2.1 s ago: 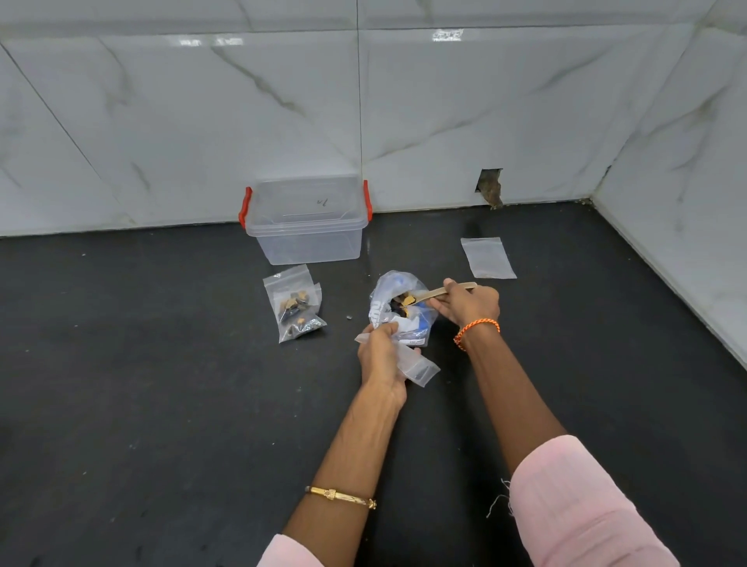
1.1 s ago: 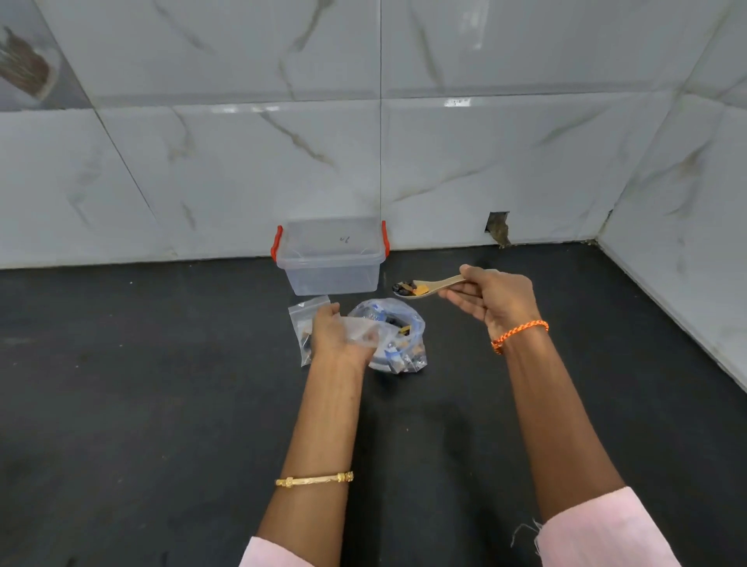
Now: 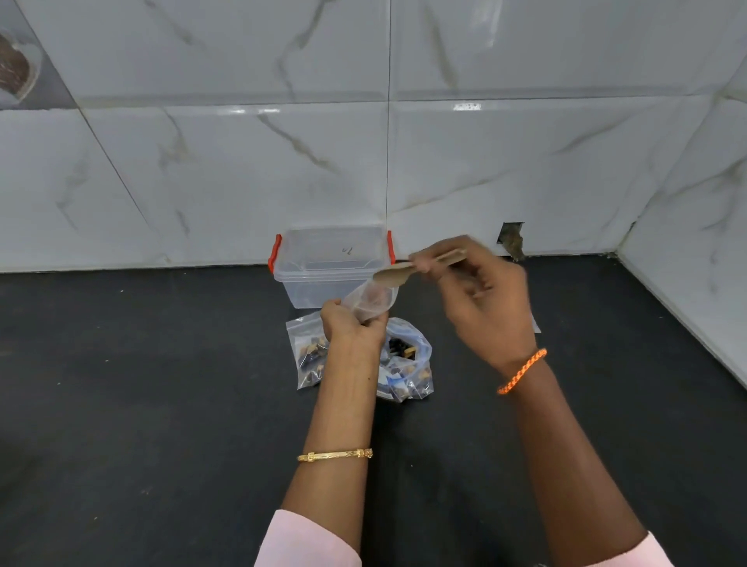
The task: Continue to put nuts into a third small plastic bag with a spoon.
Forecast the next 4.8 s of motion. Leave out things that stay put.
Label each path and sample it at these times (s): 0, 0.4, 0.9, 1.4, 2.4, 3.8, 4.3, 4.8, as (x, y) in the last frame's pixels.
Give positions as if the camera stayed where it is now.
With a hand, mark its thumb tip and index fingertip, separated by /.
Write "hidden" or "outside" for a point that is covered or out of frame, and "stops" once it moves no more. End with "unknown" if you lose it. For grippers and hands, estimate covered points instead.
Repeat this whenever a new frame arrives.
wooden spoon: (417, 267) (415, 346) (438, 358) (449, 339) (465, 341) (429, 298) (448, 266) (457, 337)
blue-printed plastic bag of nuts: (402, 360) (389, 362) (412, 355) (425, 345) (432, 352) (426, 355) stops
small clear zip bag: (368, 300) (380, 395) (430, 416) (432, 399) (419, 398) (385, 314) (373, 308) (365, 312)
left hand: (353, 297)/(359, 281) (367, 352)/(366, 362) (420, 394)/(416, 383) (416, 378)/(411, 368) (410, 381)/(414, 370) (352, 315)/(371, 301) (346, 317)/(367, 304) (341, 316)/(380, 314)
right hand: (426, 260)/(423, 262) (417, 336)/(417, 339) (443, 363)/(438, 351) (454, 331)/(453, 337) (469, 328)/(474, 338) (430, 272)/(430, 289) (456, 240)/(454, 251) (464, 322)/(468, 329)

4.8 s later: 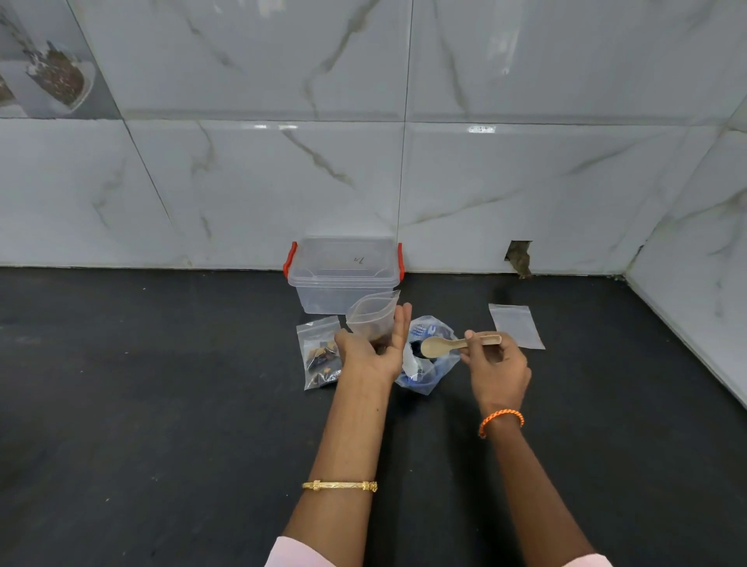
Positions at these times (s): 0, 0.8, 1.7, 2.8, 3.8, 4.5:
small clear zip bag: (372, 317) (404, 287) (423, 250) (426, 274) (416, 278) (356, 302)
left hand: (349, 320)/(387, 320) (372, 300)/(415, 318) (392, 221)/(406, 237) (405, 244)/(418, 254) (382, 250)/(406, 273) (327, 277)/(337, 293)
right hand: (468, 332)/(471, 338) (410, 276)/(407, 272) (463, 222)/(440, 248) (431, 248)/(428, 248) (444, 242)/(435, 282) (367, 306)/(371, 309)

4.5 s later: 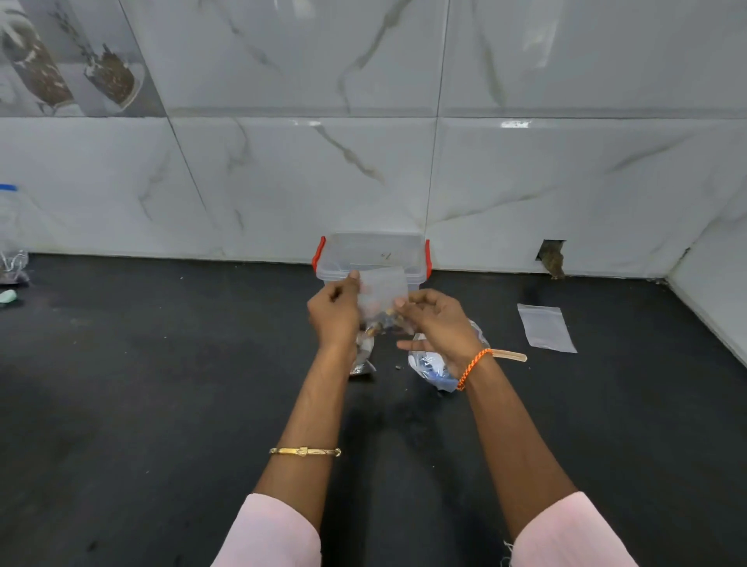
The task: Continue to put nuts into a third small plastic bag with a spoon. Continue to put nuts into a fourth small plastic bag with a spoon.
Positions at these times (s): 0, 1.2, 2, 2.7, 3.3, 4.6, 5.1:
wooden spoon: (488, 352) (488, 352) (488, 352) (488, 352) (488, 352) (488, 352) (469, 336)
blue-printed plastic bag of nuts: (439, 360) (439, 360) (439, 360) (439, 360) (439, 360) (439, 360) (441, 345)
small clear zip bag: (383, 297) (353, 336) stops
small clear zip bag: (546, 329) (541, 319) (551, 296) (516, 345) (506, 328) (431, 343) (454, 406)
left hand: (355, 272)/(364, 288) (521, 295)/(517, 305) (534, 281)/(529, 282) (505, 326)/(492, 334) (468, 324)/(471, 326) (431, 313)/(434, 314) (453, 348)/(409, 367)
right hand: (394, 301)/(398, 304) (545, 302)/(550, 302) (552, 306)/(563, 296) (505, 325)/(509, 322) (525, 343)/(506, 338) (507, 322)/(496, 310) (471, 332)/(474, 330)

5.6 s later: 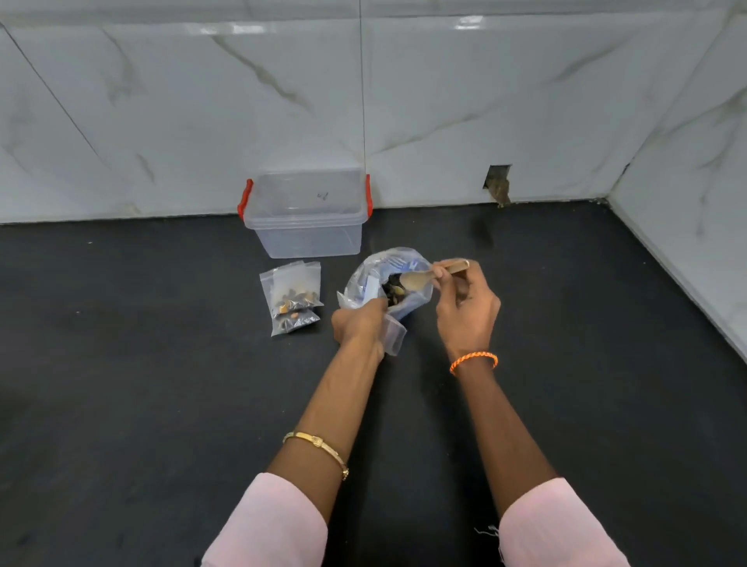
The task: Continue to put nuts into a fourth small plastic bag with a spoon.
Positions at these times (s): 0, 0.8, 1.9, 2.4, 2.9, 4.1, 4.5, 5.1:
wooden spoon: (433, 275) (442, 287) (420, 248) (389, 233) (414, 223) (394, 292) (410, 288) (416, 286)
blue-printed plastic bag of nuts: (389, 284) (401, 291) (366, 297) (366, 297) (366, 297) (375, 287) (375, 287) (366, 284)
small clear zip bag: (390, 334) (388, 334) (319, 275) (354, 265) (330, 286) (371, 330) (372, 330) (365, 319)
left hand: (385, 304)/(360, 310) (385, 309)/(383, 302) (303, 247)/(311, 249) (335, 253)/(358, 247) (318, 275)/(329, 267) (359, 313)/(362, 305) (363, 310)/(367, 305) (356, 290)/(358, 291)
right hand: (442, 268)/(438, 269) (450, 280)/(449, 286) (435, 234)/(433, 238) (389, 221)/(387, 226) (418, 210)/(419, 212) (400, 290)/(393, 285) (415, 282)/(416, 285) (427, 279)/(426, 283)

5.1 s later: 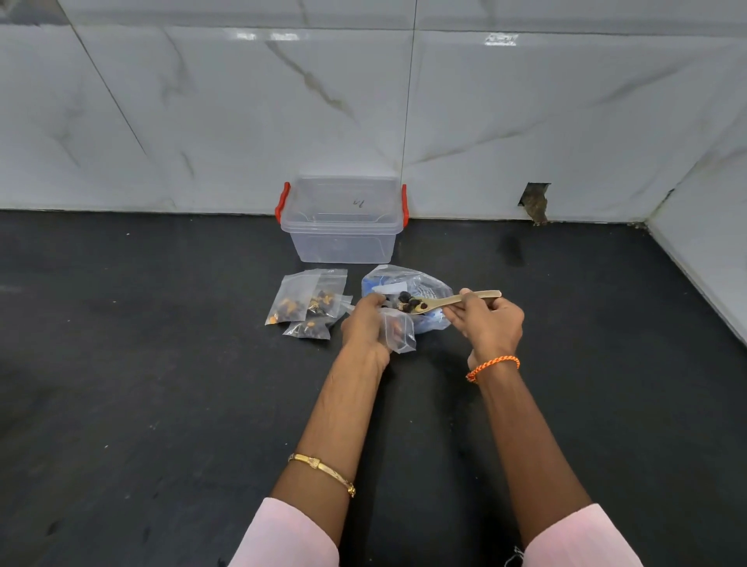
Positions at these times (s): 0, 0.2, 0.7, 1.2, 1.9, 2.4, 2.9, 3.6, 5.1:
wooden spoon: (451, 300) (453, 288) (444, 291) (412, 257) (432, 316) (461, 304) (467, 306) (446, 281) (476, 275)
blue-printed plastic bag of nuts: (406, 297) (407, 302) (408, 320) (408, 320) (406, 304) (428, 304) (432, 303) (418, 288) (429, 301)
small clear zip bag: (396, 330) (389, 329) (370, 301) (366, 284) (410, 344) (420, 349) (424, 352) (412, 336) (396, 338)
left hand: (389, 300)/(390, 301) (383, 302)/(384, 305) (342, 294)/(347, 287) (349, 288)/(363, 274) (403, 318)/(381, 326) (416, 324)/(422, 322) (424, 331)/(426, 334) (407, 310)/(419, 312) (395, 315)/(407, 318)
right hand: (462, 294)/(461, 298) (468, 279)/(466, 283) (457, 271)/(455, 275) (416, 245)/(416, 244) (439, 315)/(432, 305) (468, 302)/(461, 299) (476, 295)/(473, 305) (446, 273)/(444, 274) (481, 266)/(481, 269)

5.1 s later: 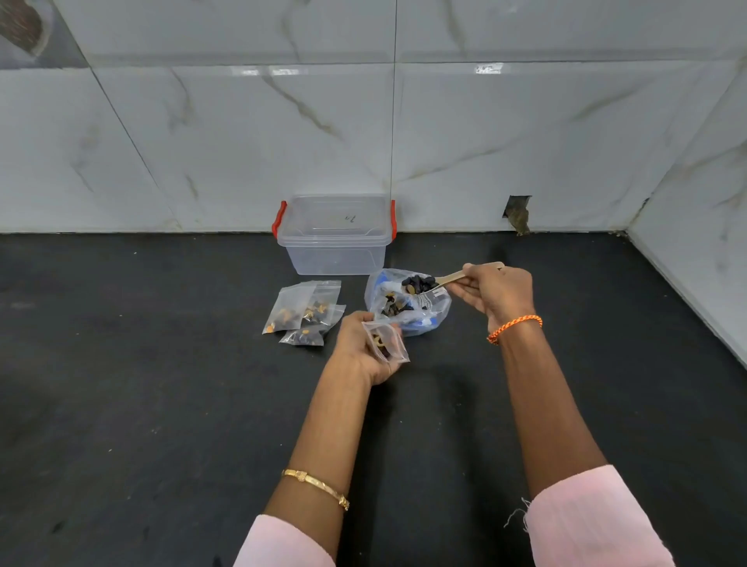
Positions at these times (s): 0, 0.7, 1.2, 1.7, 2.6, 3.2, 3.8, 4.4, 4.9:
wooden spoon: (453, 277) (419, 237) (436, 196) (401, 294) stops
small clear zip bag: (385, 341) (387, 272) (367, 265) (375, 250) (405, 252) (402, 214) (351, 252) (357, 288) (314, 296)
left hand: (384, 320)/(395, 322) (368, 270)/(391, 255) (350, 257)/(369, 255) (353, 247)/(368, 243) (403, 224)/(400, 226) (373, 203)/(390, 208) (311, 223)/(325, 226) (328, 261)/(340, 271) (290, 263)/(290, 277)
right hand: (463, 272)/(462, 274) (411, 237)/(412, 248) (447, 187)/(446, 186) (436, 255)/(454, 245) (407, 231)/(402, 227) (429, 210)/(414, 207) (412, 257)/(451, 250) (445, 272)/(514, 262) (332, 279)/(329, 286)

